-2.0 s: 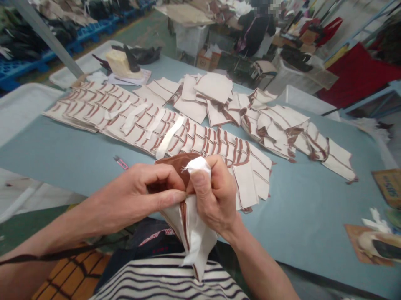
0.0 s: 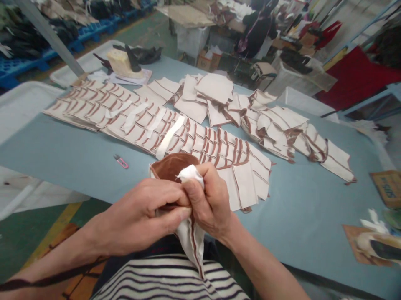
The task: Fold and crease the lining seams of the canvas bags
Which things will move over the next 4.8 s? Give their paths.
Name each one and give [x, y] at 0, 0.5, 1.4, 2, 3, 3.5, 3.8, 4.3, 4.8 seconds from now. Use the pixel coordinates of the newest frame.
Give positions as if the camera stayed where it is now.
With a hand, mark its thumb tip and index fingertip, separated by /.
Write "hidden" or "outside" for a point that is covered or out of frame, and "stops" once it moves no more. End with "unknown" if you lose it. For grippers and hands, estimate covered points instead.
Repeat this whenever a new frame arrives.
cream canvas bag with brown lining: [187, 215] [191, 208] [187, 209] [189, 206] [176, 212] [178, 213] [180, 212] [181, 210] [177, 207]
white cloth strip: [191, 175] [201, 164] [218, 154] [223, 155] [190, 163] [192, 161] [193, 161] [184, 160] [191, 157]
left hand: [182, 202]/[172, 223] [191, 186]/[183, 200] [188, 187]/[188, 194] [184, 189]/[184, 203] [170, 188]/[168, 204] [172, 185]/[172, 194] [178, 185]/[175, 200] [166, 188]/[186, 189] [177, 191]/[165, 207]
right hand: [182, 177]/[187, 185] [192, 163]/[197, 172] [215, 148]/[216, 160] [217, 152]/[217, 164] [179, 160]/[183, 173] [183, 158]/[186, 167] [185, 157]/[187, 170] [179, 153]/[180, 175] [179, 154]/[183, 169]

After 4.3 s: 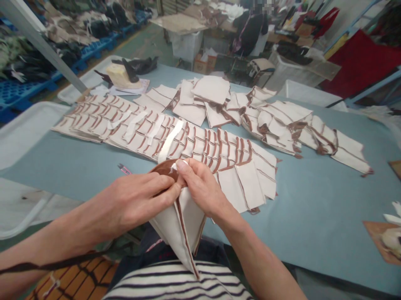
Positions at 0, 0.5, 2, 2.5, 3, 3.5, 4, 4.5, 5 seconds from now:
cream canvas bag with brown lining: [179, 217] [172, 215] [183, 218] [185, 202] [190, 199] [173, 196] [171, 202] [161, 205] [167, 201]
white cloth strip: [180, 166] [184, 163] [194, 162] [205, 158] [218, 145] [229, 140] [197, 178] [191, 172] [198, 173]
left hand: [163, 196]/[184, 195] [173, 198]/[161, 215] unknown
right hand: [174, 159]/[177, 181] [172, 161]/[178, 175] [190, 170]/[190, 175] [198, 155]/[204, 172] [216, 137]/[215, 155] [226, 134]/[224, 156] [169, 189]/[189, 185] [174, 179]/[184, 180] [183, 179]/[187, 176]

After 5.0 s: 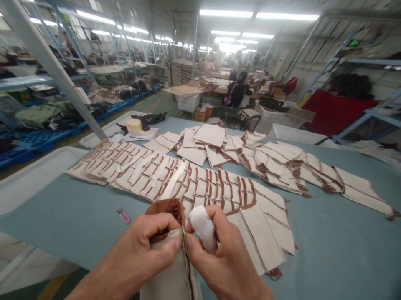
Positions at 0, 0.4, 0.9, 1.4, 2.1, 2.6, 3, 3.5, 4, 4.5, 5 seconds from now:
cream canvas bag with brown lining: [171, 262] [173, 261] [172, 264] [173, 286] [173, 291] [175, 291] [173, 293] [172, 297] [176, 295] [174, 297] [170, 292]
white cloth strip: [203, 226] [205, 221] [209, 222] [203, 232] [207, 229] [210, 229] [211, 225] [206, 231] [207, 222] [207, 219] [202, 222]
left hand: [176, 234]/[171, 251] [181, 237]/[177, 252] [181, 235]/[177, 249] [183, 237]/[178, 255] [184, 240]/[174, 261] [185, 240]/[177, 261] [183, 239]/[180, 262] [180, 244]/[178, 266] [185, 246]/[172, 257] [182, 245]/[173, 261] [177, 238]/[166, 265]
right hand: [188, 233]/[192, 230] [191, 231]/[195, 229] [193, 226]/[200, 229] [191, 237]/[198, 239] [189, 233]/[198, 235] [192, 236]/[200, 234] [194, 231]/[202, 234] [191, 238]/[201, 241] [186, 238]/[195, 234] [188, 230]/[196, 226] [176, 237]/[188, 225]

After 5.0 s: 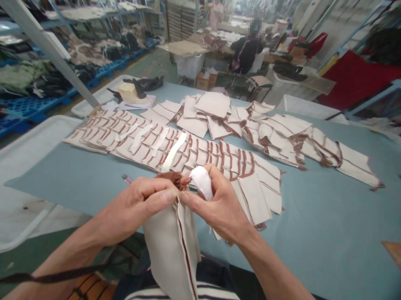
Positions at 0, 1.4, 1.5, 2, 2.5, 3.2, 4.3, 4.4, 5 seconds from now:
cream canvas bag with brown lining: [172, 235] [171, 241] [171, 241] [163, 243] [162, 240] [167, 239] [169, 234] [169, 233] [170, 238]
white cloth strip: [202, 182] [197, 183] [195, 185] [201, 179] [193, 197] [190, 201] [190, 201] [193, 199] [193, 200]
left hand: [177, 194]/[168, 216] [175, 200]/[160, 216] [172, 204]/[161, 219] [170, 197]/[154, 219] [163, 203]/[164, 223] [169, 209]/[156, 219] [169, 207]/[155, 221] [170, 207]/[155, 222] [183, 213]/[176, 220]
right hand: [176, 194]/[188, 185] [178, 196]/[188, 191] [181, 198]/[188, 192] [184, 187]/[192, 191] [180, 196]/[189, 209] [174, 207]/[182, 206] [181, 206]/[193, 218] [180, 205]/[188, 214] [180, 207]/[186, 213]

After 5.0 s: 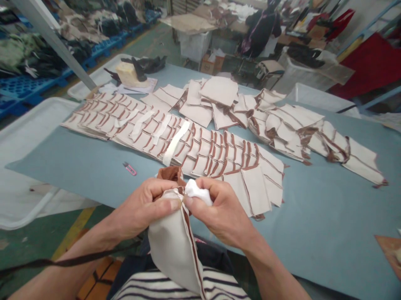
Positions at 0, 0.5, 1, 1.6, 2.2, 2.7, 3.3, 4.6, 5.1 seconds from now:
cream canvas bag with brown lining: [174, 231] [175, 231] [176, 231] [189, 213] [185, 212] [185, 212] [191, 212] [187, 212] [191, 212]
white cloth strip: [198, 193] [201, 198] [200, 197] [204, 184] [203, 187] [198, 182] [208, 190] [204, 185] [211, 193]
left hand: [187, 207]/[179, 212] [186, 201]/[179, 208] [185, 198]/[176, 208] [188, 194]/[182, 204] [183, 193]/[181, 205] [184, 191]/[178, 199] [185, 195]/[186, 210] [192, 189]/[178, 202] [186, 197]/[183, 213]
right hand: [184, 200]/[190, 206] [189, 206]/[197, 214] [195, 205]/[205, 215] [195, 189]/[197, 199] [194, 192]/[200, 201] [191, 191]/[193, 194] [198, 192]/[198, 197] [192, 192]/[192, 193] [199, 191]/[197, 198]

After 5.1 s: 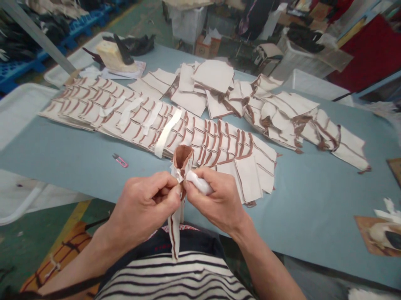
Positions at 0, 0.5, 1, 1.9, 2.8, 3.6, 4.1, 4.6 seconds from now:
white cloth strip: [199, 182] [188, 184] [196, 177] [194, 184] [198, 180] [194, 183] [197, 175] [203, 203]
left hand: [171, 188]/[169, 204] [166, 182]/[158, 199] [180, 179]/[169, 197] [167, 183]/[168, 195] [179, 188]/[174, 202] [170, 185]/[167, 198] [184, 179]/[172, 194] [176, 192]/[191, 189]
right hand: [185, 181]/[184, 189] [182, 179]/[179, 185] [185, 178]/[186, 185] [183, 181]/[179, 186] [184, 184]/[188, 187] [182, 179]/[181, 187] [185, 175]/[184, 180] [192, 198]/[193, 206]

